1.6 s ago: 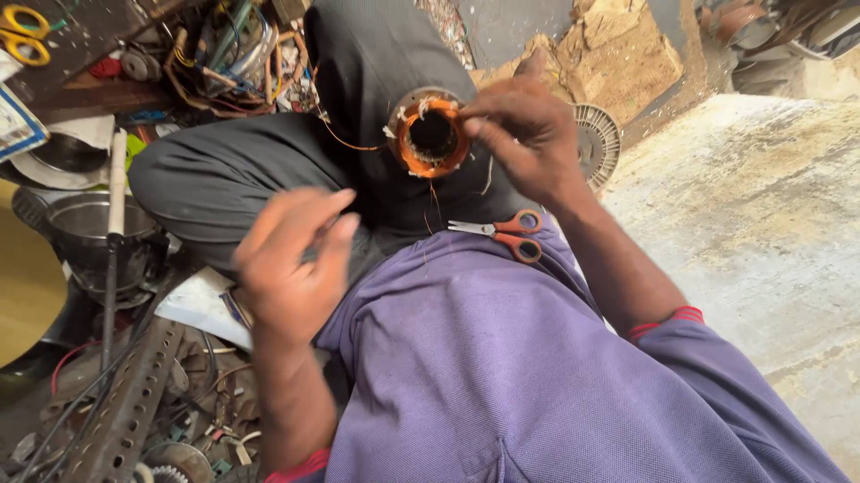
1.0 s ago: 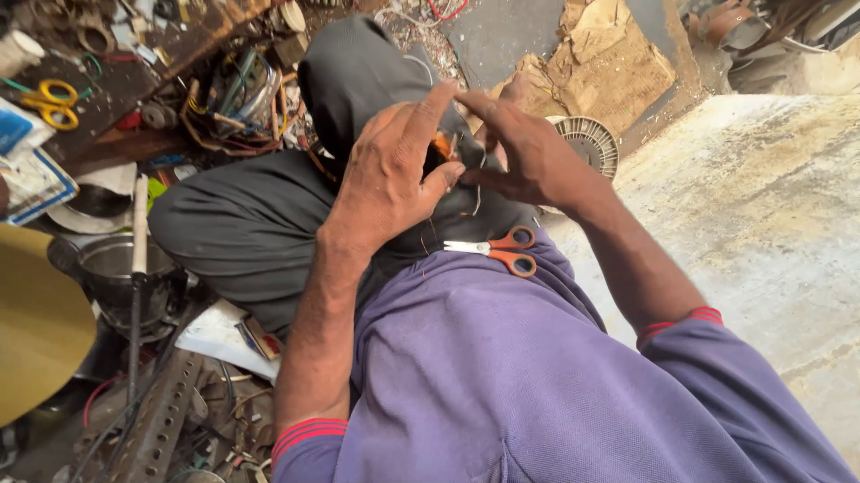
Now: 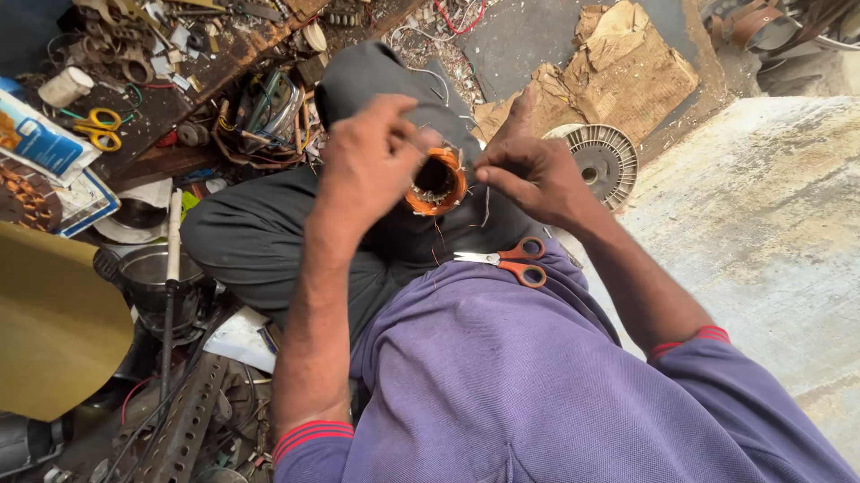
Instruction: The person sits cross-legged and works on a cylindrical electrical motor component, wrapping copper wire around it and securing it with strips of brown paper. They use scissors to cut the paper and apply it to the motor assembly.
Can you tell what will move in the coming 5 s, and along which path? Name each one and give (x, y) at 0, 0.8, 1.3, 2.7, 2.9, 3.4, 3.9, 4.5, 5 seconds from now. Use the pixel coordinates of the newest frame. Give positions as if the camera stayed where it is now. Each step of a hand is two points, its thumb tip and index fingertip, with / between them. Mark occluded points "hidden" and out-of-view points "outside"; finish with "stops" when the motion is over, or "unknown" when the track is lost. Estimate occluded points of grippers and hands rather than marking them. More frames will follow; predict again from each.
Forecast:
copper-wound motor stator: (434, 178) (434, 178) (434, 178) (426, 175) (427, 175) (416, 191) (425, 183) (419, 209) (419, 209)
left hand: (430, 134)/(407, 99) (383, 53)/(392, 22) unknown
right hand: (481, 178)/(479, 167) (499, 198)/(498, 191) (534, 185)/(546, 138) (447, 197)/(441, 196) (443, 201)/(435, 201) (456, 191)/(438, 170) (445, 180)/(431, 135) (529, 213)/(529, 192) (513, 275)/(490, 245)

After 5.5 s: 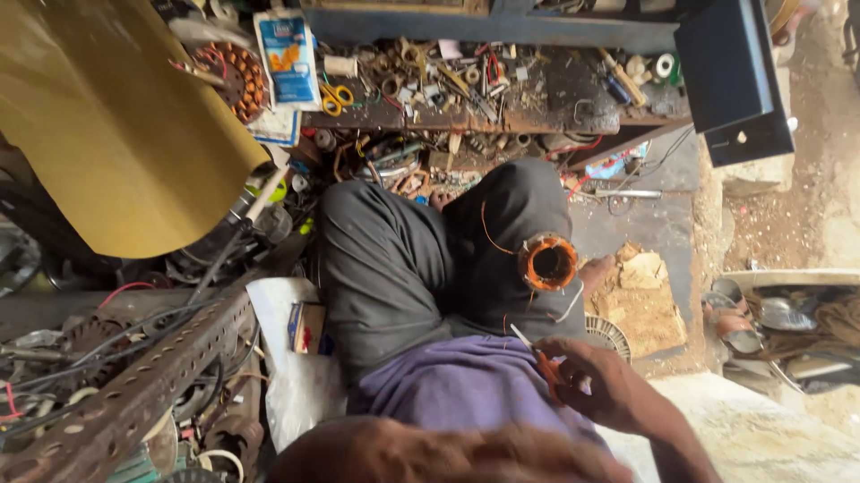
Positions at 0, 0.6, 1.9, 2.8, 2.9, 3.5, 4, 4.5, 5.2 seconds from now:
orange-handled scissors: (542, 358) (512, 331) (472, 320) (419, 280) (420, 272) (419, 269) (428, 304) (422, 284) (412, 272)
large brown insulation paper sheet: (121, 134) (121, 134) (117, 184) (265, 289) (275, 276) (295, 251) (305, 268) (306, 276) (295, 283)
left hand: (508, 404)/(523, 364) (437, 315)/(439, 284) (5, 165)/outside (456, 358)/(431, 323) (412, 312)/(366, 268) (397, 306)/(338, 249) (433, 368)/(416, 304) (425, 381)/(415, 333) (438, 388)/(425, 339)
right hand: (559, 385)/(537, 342) (523, 360)/(514, 318) (485, 344)/(469, 285) (434, 299)/(410, 265) (435, 299)/(412, 263) (435, 284)/(420, 252) (453, 328)/(424, 291) (447, 304)/(419, 266) (429, 295)/(403, 255)

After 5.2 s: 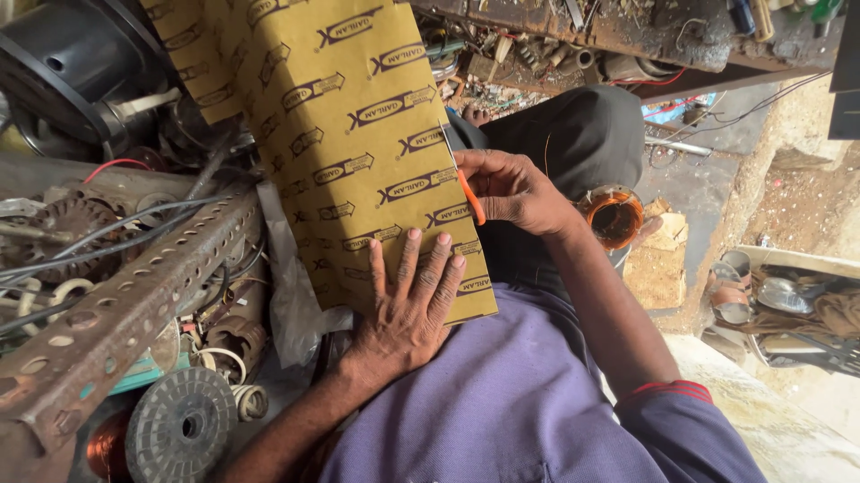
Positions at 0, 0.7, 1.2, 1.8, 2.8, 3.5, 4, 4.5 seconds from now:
orange-handled scissors: (462, 178) (503, 203) (519, 218) (568, 215) (418, 153) (411, 71) (483, 175) (667, 219)
large brown insulation paper sheet: (352, 148) (353, 109) (362, 45) outside (225, 28) (190, 36) outside (391, 83)
left hand: (458, 308)/(457, 256) (418, 173)/(444, 134) (436, 38)/(443, 42) outside outside outside outside (370, 173)/(358, 144)
right hand: (470, 210)/(448, 161) (507, 231)/(489, 187) (525, 245)/(507, 204) (546, 246)/(577, 188) (425, 168)/(412, 130) (402, 114)/(408, 54) (491, 164)/(474, 136) (655, 232)/(680, 192)

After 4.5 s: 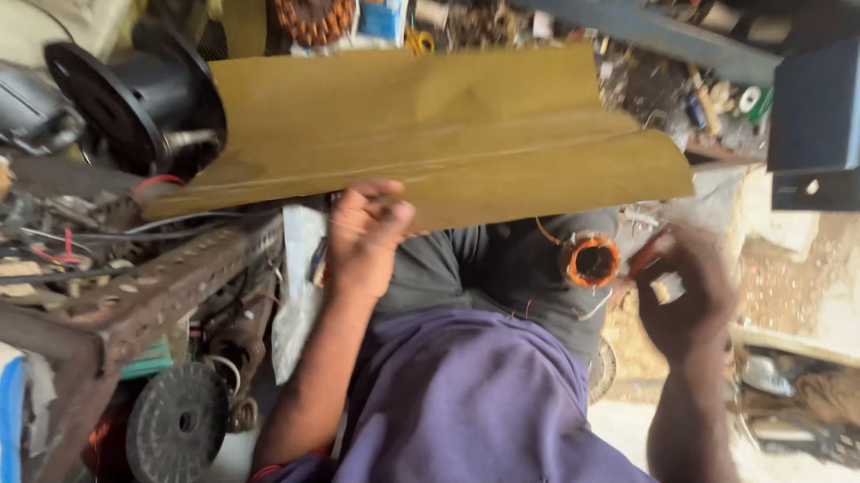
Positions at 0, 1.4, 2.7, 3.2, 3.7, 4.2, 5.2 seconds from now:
orange-handled scissors: (645, 255) (520, 299) (467, 258) (461, 263) (460, 262) (465, 257) (480, 291)
large brown insulation paper sheet: (423, 141) (472, 165) (423, 149) (409, 149) (424, 142) (443, 140) (450, 123)
left hand: (401, 207)/(393, 186) (471, 254)/(493, 222) (423, 168)/(440, 160) (422, 178)/(437, 179) (422, 188)/(438, 185) (428, 210)/(443, 199) (422, 179)/(418, 166)
right hand: (637, 267)/(652, 231) (530, 330)/(515, 287) (478, 293)/(457, 245) (467, 298)/(452, 248) (464, 297)/(453, 248) (464, 290)/(457, 244) (492, 324)/(471, 277)

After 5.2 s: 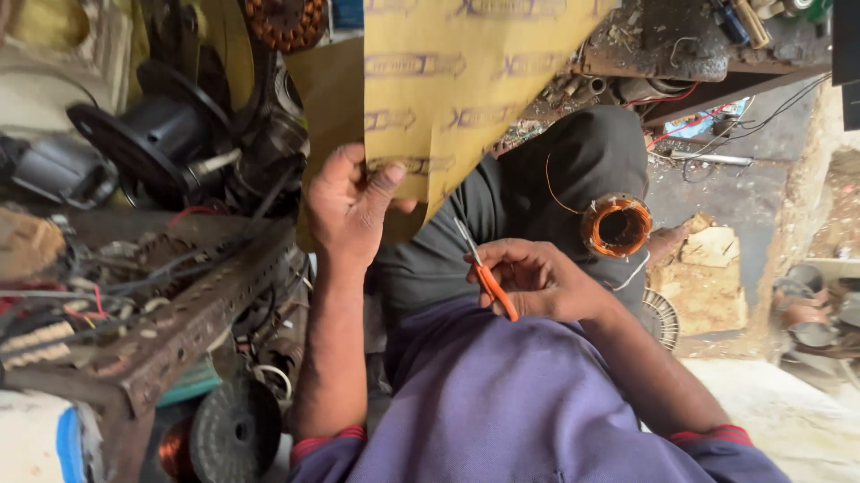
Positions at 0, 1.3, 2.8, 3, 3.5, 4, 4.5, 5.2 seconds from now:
orange-handled scissors: (482, 271) (493, 219) (496, 215) (498, 214) (496, 225) (484, 228) (499, 243) (481, 202)
large brown insulation paper sheet: (417, 101) (467, 114) (442, 98) (441, 101) (428, 108) (428, 108) (437, 105) (445, 113)
small plain brown paper strip: hidden hidden (477, 191) (479, 192) (476, 202) (456, 207) (428, 181) (431, 178)
left hand: (401, 166)/(396, 152) (465, 158)/(449, 150) (466, 165)/(464, 155) (470, 164)/(466, 157) (479, 179)/(473, 160) (472, 166)/(468, 164) (436, 133)/(423, 130) (447, 131)/(440, 136)
right hand: (498, 304)/(471, 258) (503, 268)/(484, 204) (504, 258)/(487, 199) (505, 253)/(489, 198) (504, 253)/(486, 201) (493, 261)/(475, 216) (517, 282)/(490, 232) (494, 246)/(467, 188)

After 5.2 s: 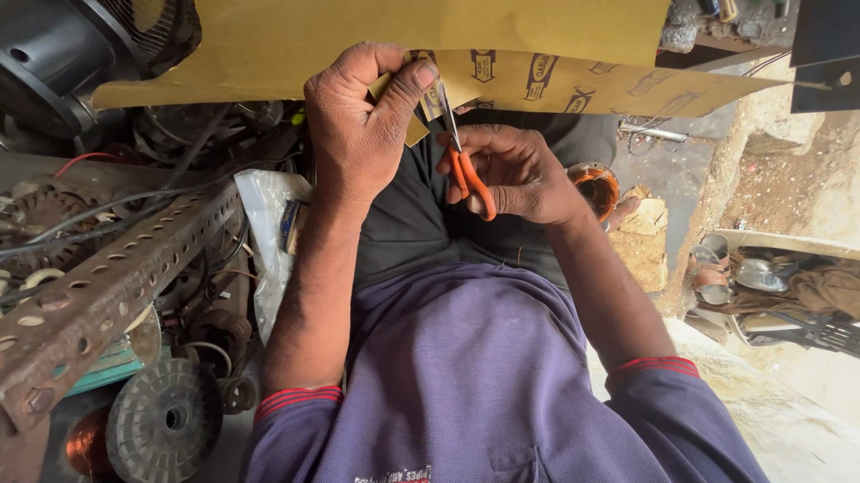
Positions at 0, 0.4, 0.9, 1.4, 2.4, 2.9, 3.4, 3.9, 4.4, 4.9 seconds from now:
orange-handled scissors: (460, 157) (457, 158) (459, 157) (458, 158) (478, 152) (500, 179) (504, 199) (468, 159) (467, 154) (464, 152)
large brown insulation paper sheet: (430, 40) (431, 39) (439, 21) (458, 21) (441, 24) (441, 24) (455, 15) (449, 11) (439, 16) (443, 10)
small plain brown paper strip: (407, 122) (403, 124) (420, 138) (430, 151) (418, 166) (400, 197) (388, 218) stops
small printed brown paper strip: (430, 97) (428, 96) (425, 102) (432, 114) (420, 142) (428, 212) stops
left hand: (431, 64)/(419, 71) (427, 66)/(417, 72) (413, 71)/(416, 76) (426, 79)/(428, 95) (420, 129)/(423, 144) (429, 176)/(435, 150) (459, 68)/(447, 53) (446, 48)/(444, 23) (443, 49)/(439, 27) (443, 52)/(437, 30)
right hand: (470, 208)/(444, 140) (469, 205)/(445, 143) (472, 204)/(449, 141) (475, 204)/(451, 136) (486, 192)/(476, 131) (498, 216)/(495, 165) (518, 243)/(496, 187) (484, 206)/(459, 141) (478, 204)/(455, 137) (472, 199)/(455, 135)

